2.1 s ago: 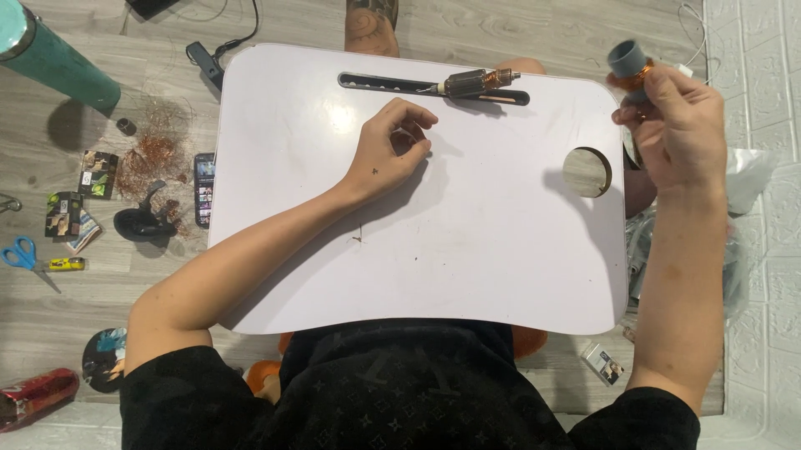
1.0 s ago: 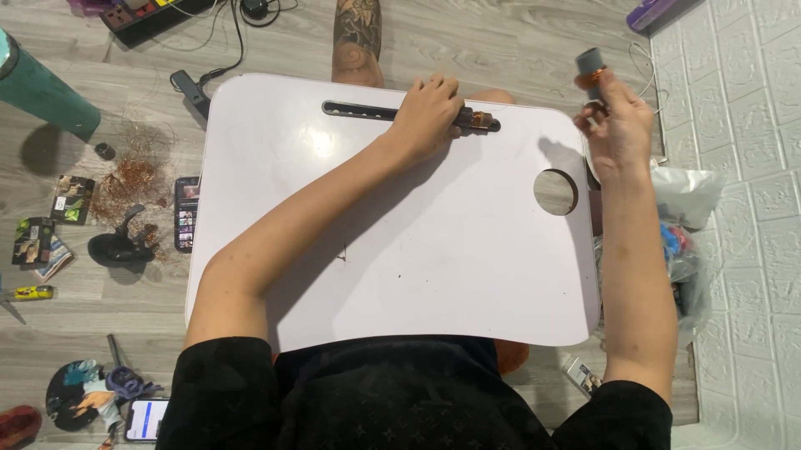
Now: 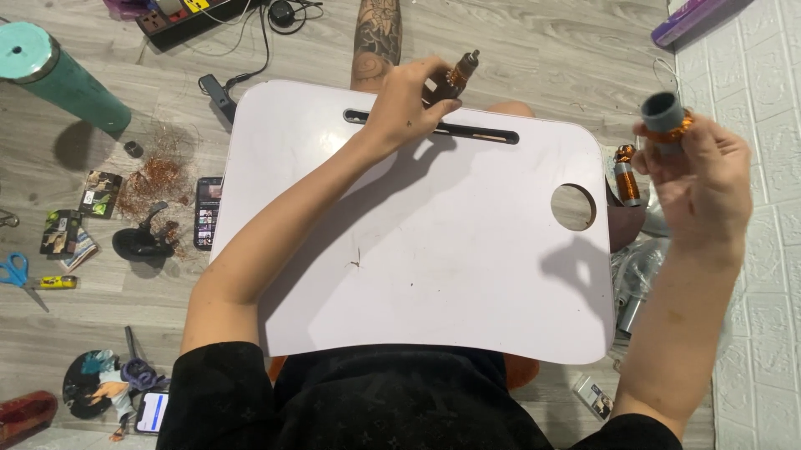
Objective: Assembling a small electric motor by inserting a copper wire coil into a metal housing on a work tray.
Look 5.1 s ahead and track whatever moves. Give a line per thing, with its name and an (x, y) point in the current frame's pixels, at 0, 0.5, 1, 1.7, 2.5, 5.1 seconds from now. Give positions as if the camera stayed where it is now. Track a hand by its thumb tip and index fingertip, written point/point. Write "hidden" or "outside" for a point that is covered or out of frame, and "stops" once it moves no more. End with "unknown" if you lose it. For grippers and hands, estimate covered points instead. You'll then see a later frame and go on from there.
gray tube wound with copper wire: (666, 125) (671, 95) (715, 63) (672, 107) (743, 108) (761, 169)
motor armature with copper windings: (451, 82) (456, 114) (455, 118) (455, 116) hidden hidden
left hand: (456, 104)/(455, 80) (449, 128)/(451, 108) (445, 132)/(454, 109) (449, 133)/(456, 101) (498, 89)/(499, 92) (537, 130)/(535, 126)
right hand: (700, 131)/(665, 118) (699, 108)/(670, 78) (747, 71)/(713, 56) (684, 104)/(676, 103) (771, 127)/(751, 99) (799, 175)/(788, 140)

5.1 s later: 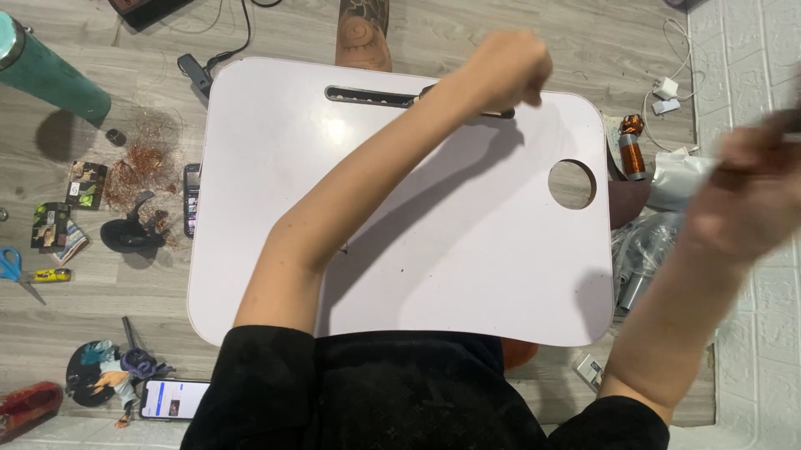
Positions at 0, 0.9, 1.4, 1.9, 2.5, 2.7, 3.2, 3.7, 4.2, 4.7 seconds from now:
gray tube wound with copper wire: (778, 130) (601, 125) (580, 122) (473, 162) (422, 191) (425, 196) (415, 185) (411, 171) (425, 193) (410, 168)
left hand: (533, 96)/(531, 91) (511, 0)/outside (506, 137)/(508, 125) (426, 179)/(439, 121) (423, 200)/(430, 175) (425, 206)/(429, 177) (421, 196)/(422, 165) (415, 181)/(423, 154) (425, 207)/(424, 174) (413, 180)/(409, 150)
right hand: outside (598, 146)/(620, 110) (571, 138)/(599, 111) (457, 178)/(476, 145) (425, 216)/(425, 175) (428, 196)/(428, 181) (419, 195)/(420, 195) (445, 181)/(436, 186) (426, 193)/(429, 206) (414, 216)/(416, 220)

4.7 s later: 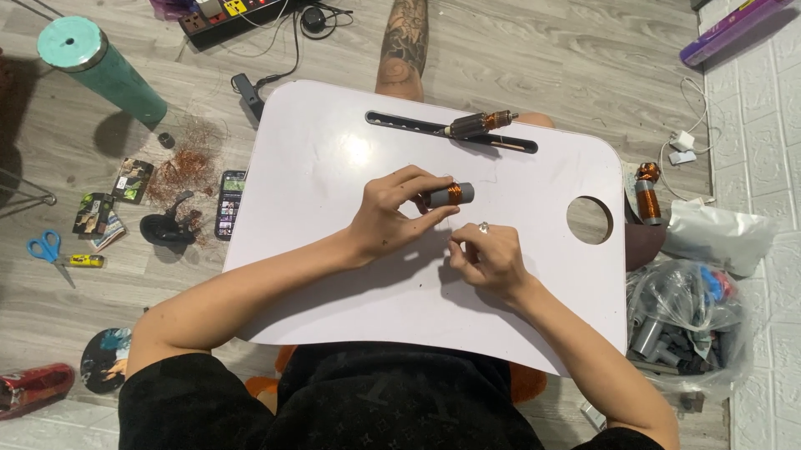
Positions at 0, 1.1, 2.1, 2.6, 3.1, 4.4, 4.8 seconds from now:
gray tube wound with copper wire: (452, 195) (454, 220) (462, 200) (455, 203) (461, 223) (470, 197) (469, 202)
left hand: (453, 206)/(453, 179) (453, 226)/(465, 208) (454, 207)/(463, 189) (453, 211)/(461, 198) (453, 229)/(461, 207) (458, 205)/(467, 189) (457, 200)/(463, 187)
right hand: (449, 240)/(450, 244) (494, 212)/(482, 213) (468, 223)/(463, 227) (460, 231)/(457, 232) (466, 214)/(465, 212) (466, 210)/(481, 182) (466, 209)/(478, 193)

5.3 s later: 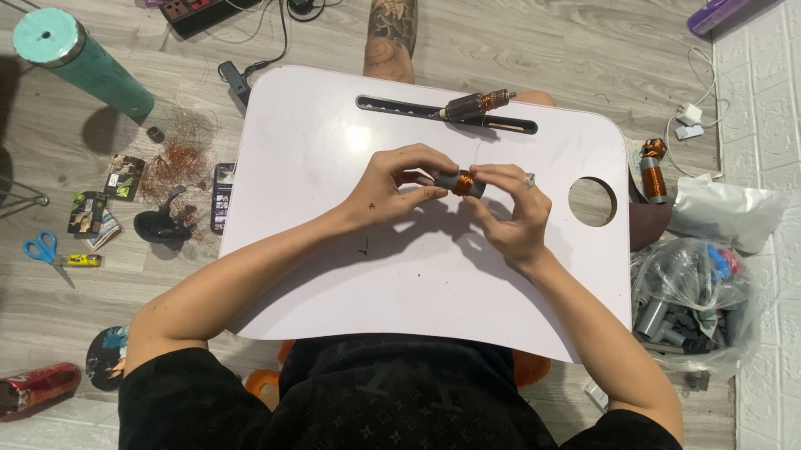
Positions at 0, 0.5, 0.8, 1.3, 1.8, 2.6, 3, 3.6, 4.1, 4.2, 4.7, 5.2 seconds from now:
gray tube wound with copper wire: (461, 184) (462, 174) (463, 170) (462, 162) (469, 151) (477, 140) (478, 130) (508, 78) (559, 119) (552, 123) (608, 54) (639, 85)
left hand: (448, 189)/(457, 167) (449, 173)/(451, 155) (447, 175)/(453, 153) (446, 159)/(451, 141) (455, 149)/(463, 133) (465, 142)/(466, 125) (461, 131)/(466, 111) (445, 127)/(450, 88) (451, 133)/(464, 96) (450, 135)/(464, 100) stops
right hand: (464, 192)/(474, 173) (463, 189)/(475, 169) (464, 184)/(482, 155) (466, 180)/(477, 156) (484, 163)/(496, 136) (496, 150)/(496, 126) (490, 151)/(498, 121) (502, 92)/(508, 67) (558, 130)/(547, 120) (550, 138)/(545, 120) (600, 64)/(598, 59) (637, 100)/(633, 77)

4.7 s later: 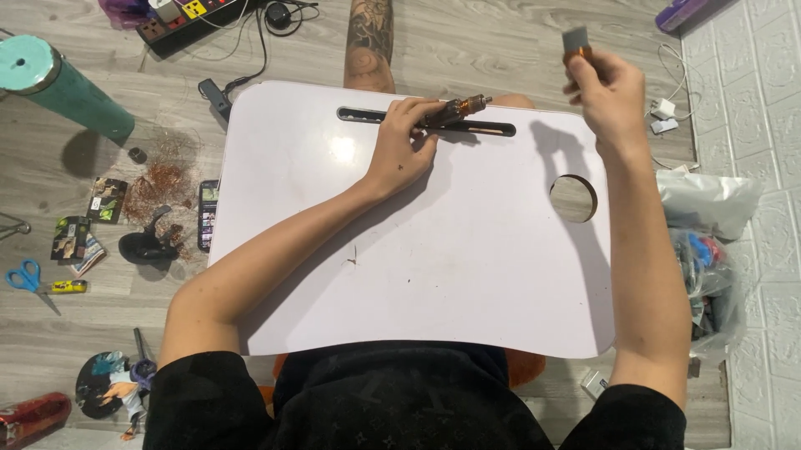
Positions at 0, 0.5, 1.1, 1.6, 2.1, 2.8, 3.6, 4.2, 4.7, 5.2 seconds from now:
gray tube wound with copper wire: (578, 53) (609, 81) (590, 1) (629, 23) (609, 46) (617, 39) (654, 101) (652, 112) (688, 111) (740, 128)
left hand: (431, 138)/(444, 104) (430, 138)/(444, 104) (428, 139)/(441, 105) (427, 138)/(441, 103) (427, 137)/(440, 104) (443, 133)/(438, 93) (479, 116)/(476, 105) (514, 91)/(515, 99) (505, 44)/(506, 52) (468, 73)/(477, 67)
right hand: (572, 62)/(569, 57) (608, 95)/(603, 73) outside (623, 24)/(623, 10) (591, 49)/(619, 18) (605, 54)/(620, 27) (632, 102)/(670, 82) (633, 110)/(664, 94) (665, 111)/(696, 97) (714, 133)/(759, 118)

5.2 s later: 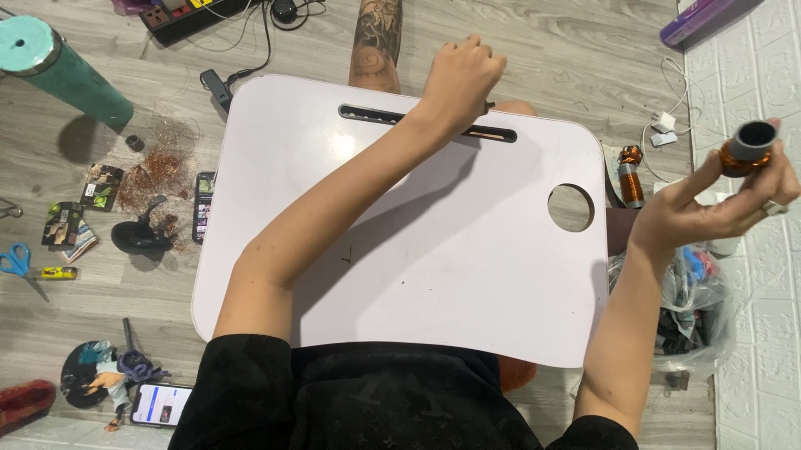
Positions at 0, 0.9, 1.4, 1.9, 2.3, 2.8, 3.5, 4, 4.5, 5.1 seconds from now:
gray tube wound with copper wire: (747, 149) (685, 126) outside (772, 157) (789, 154) (785, 163) (776, 157) (468, 190) (448, 228) (433, 200)
left hand: (477, 77)/(486, 72) (506, 62)/(511, 63) (488, 68)/(480, 68) (536, 120)/(532, 117) (511, 21)/(505, 21) (579, 129)/(576, 124) (413, 208)/(443, 201) (445, 209)/(454, 158) (445, 242)/(460, 205) (435, 213)/(440, 178)
right hand: (721, 152)/(767, 140) (669, 117)/(711, 110) (787, 159)/outside (752, 153)/outside (762, 152)/outside (756, 158)/outside (745, 151)/outside (473, 187)/(474, 172) (436, 237)/(449, 209) (428, 227)/(430, 228)

